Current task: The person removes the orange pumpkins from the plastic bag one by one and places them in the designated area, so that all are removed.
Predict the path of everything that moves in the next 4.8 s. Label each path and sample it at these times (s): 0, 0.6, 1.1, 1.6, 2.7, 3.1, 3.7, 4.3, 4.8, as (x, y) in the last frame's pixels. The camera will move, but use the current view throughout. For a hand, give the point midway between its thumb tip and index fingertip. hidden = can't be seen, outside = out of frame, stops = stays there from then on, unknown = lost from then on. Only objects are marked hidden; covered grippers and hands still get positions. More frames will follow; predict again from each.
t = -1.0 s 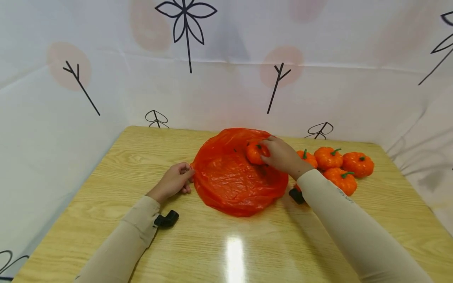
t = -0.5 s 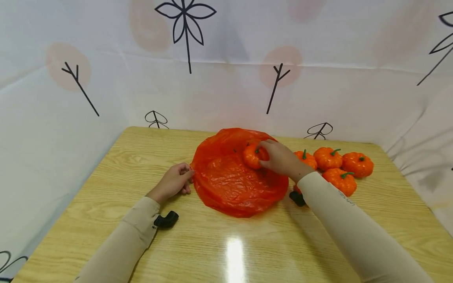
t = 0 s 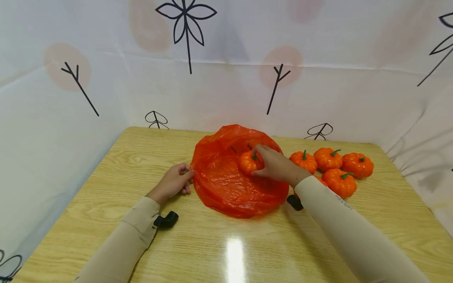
small orange pumpkin: (250, 163) (246, 167) (249, 171) (255, 181) (304, 181) (305, 188) (296, 208) (297, 213) (298, 212)
right hand: (258, 166) (255, 171) (259, 176) (267, 189) (313, 186) (315, 195) (304, 215) (306, 218) (308, 219)

